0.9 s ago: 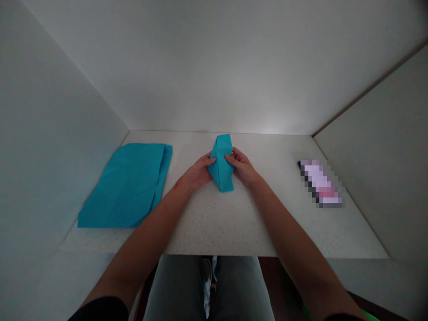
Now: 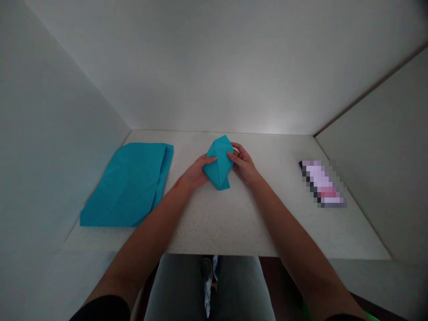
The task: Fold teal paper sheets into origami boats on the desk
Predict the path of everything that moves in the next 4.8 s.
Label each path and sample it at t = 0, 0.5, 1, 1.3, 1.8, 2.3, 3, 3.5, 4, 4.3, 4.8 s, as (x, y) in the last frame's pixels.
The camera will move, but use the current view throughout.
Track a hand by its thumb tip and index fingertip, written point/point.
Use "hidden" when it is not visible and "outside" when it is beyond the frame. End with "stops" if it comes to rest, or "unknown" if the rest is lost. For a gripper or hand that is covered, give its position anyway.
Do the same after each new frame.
teal paper sheet: (220, 162) (227, 157) (232, 151) (224, 144) (225, 150) (222, 180) (223, 204) (226, 203) (224, 203) (222, 204) (225, 206)
left hand: (218, 157)/(226, 153) (213, 155)/(224, 157) (210, 145)/(208, 142) (197, 139)/(190, 137) (186, 137)/(181, 135) (197, 159)/(197, 153) (219, 208)/(218, 189) (210, 195)/(198, 175) (205, 198)/(193, 176) (198, 207)/(186, 183) (195, 214)/(182, 189)
right hand: (228, 153)/(228, 146) (241, 148)/(238, 142) (251, 142)/(246, 138) (251, 141)/(253, 141) (259, 140)/(262, 138) (253, 166)/(257, 159) (217, 205)/(215, 190) (240, 200)/(246, 181) (240, 200)/(251, 179) (239, 201)/(251, 179) (247, 205)/(252, 184)

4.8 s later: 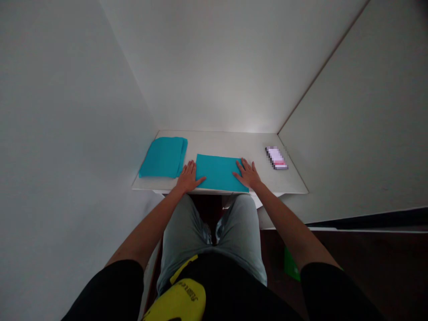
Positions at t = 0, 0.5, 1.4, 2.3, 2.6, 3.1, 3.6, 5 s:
teal paper sheet: (221, 173) (222, 180) (166, 157) (163, 158) (164, 159) (175, 146) (217, 166) (221, 186)
left hand: (202, 177)/(194, 164) (220, 195)/(224, 185) (168, 152)/(160, 143) (170, 178)/(164, 167) (170, 180)/(166, 168) (173, 159)/(177, 153) (222, 195)/(224, 181) (201, 187)/(208, 185)
right hand: (233, 171)/(237, 161) (245, 165)/(248, 156) (244, 166)/(247, 159) (244, 165)/(244, 161) (244, 164)/(243, 162) (245, 164)/(243, 162) (244, 163)/(243, 160) (239, 205)/(233, 183)

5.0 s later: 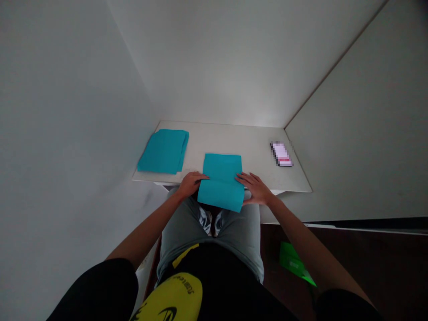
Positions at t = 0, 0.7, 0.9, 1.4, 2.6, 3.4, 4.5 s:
teal paper sheet: (222, 181) (225, 164) (223, 166) (224, 169) (238, 139) (243, 150) (223, 169)
left hand: (202, 181)/(209, 180) (209, 157)/(205, 162) (207, 163)/(205, 165) (207, 167)/(204, 166) (207, 128)/(200, 131) (214, 146)/(216, 136) (218, 169)/(218, 158)
right hand: (240, 201)/(234, 179) (241, 164)/(242, 167) (240, 169)/(241, 169) (242, 167)/(242, 169) (270, 140)/(271, 143) (276, 144)/(275, 147) (229, 163)/(227, 159)

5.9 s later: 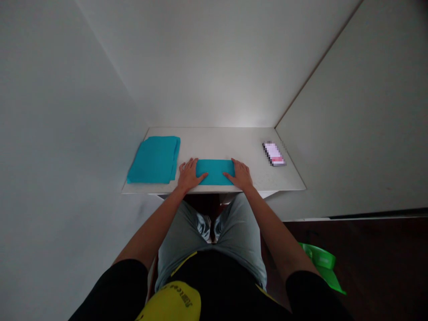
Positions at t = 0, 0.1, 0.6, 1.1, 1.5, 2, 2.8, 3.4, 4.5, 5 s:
teal paper sheet: (215, 172) (215, 172) (218, 173) (221, 173) (220, 172) (212, 174) (221, 176) (220, 179) stops
left hand: (205, 172)/(198, 159) (205, 172)/(198, 158) (207, 175)/(207, 159) (217, 186)/(215, 170) (214, 187)/(212, 173) (207, 190)/(207, 177) (215, 176)/(214, 165) (215, 178)/(217, 166) (210, 189)/(211, 181) (210, 180)/(212, 178)
right hand: (225, 170)/(232, 159) (225, 170)/(232, 159) (225, 171)/(231, 160) (223, 171)/(223, 163) (206, 175)/(205, 166) (216, 165)/(220, 157) (224, 170)/(227, 167) (212, 179)/(214, 167) (232, 188)/(233, 183) (225, 183)/(225, 180)

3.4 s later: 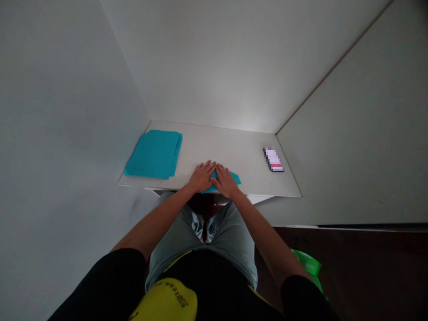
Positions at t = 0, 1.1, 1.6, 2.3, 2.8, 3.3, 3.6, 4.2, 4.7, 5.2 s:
teal paper sheet: (219, 179) (219, 179) (217, 180) (217, 179) (217, 181) (214, 176) (214, 179) (213, 188) (215, 179) (215, 180)
left hand: (214, 178)/(217, 166) (209, 188)/(211, 180) (210, 180)/(211, 177) (212, 193)/(213, 176) (201, 179)/(200, 180) (198, 172)/(197, 164) (197, 177)/(202, 175) (196, 186)/(198, 185) (200, 176)/(198, 169) (201, 176)/(203, 173)
right hand: (211, 178)/(214, 166) (231, 189)/(231, 184) (224, 183)/(224, 181) (220, 194)/(224, 178) (231, 184)/(232, 186) (230, 175)/(232, 167) (229, 180)/(224, 178) (229, 189)/(225, 187) (227, 177)/(226, 169) (227, 177)/(223, 168)

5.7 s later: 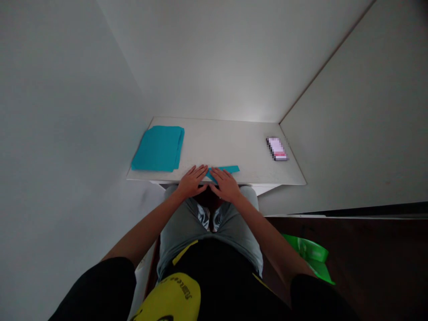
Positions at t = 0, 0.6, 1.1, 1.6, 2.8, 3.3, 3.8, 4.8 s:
teal paper sheet: (218, 173) (220, 177) (219, 164) (217, 166) (221, 173) (228, 169) (217, 169) (215, 173)
left hand: (206, 184)/(210, 170) (206, 182)/(210, 173) (203, 167)/(202, 165) (206, 179)/(208, 170) (212, 178)/(217, 169) (218, 169)/(225, 160) (206, 168)/(211, 164) (207, 172)/(216, 164)
right hand: (212, 184)/(209, 171) (225, 187)/(231, 168) (231, 168)/(232, 168) (227, 179)/(228, 169) (230, 181)/(229, 175) (226, 171)/(231, 161) (229, 168)/(224, 163) (221, 172)/(215, 164)

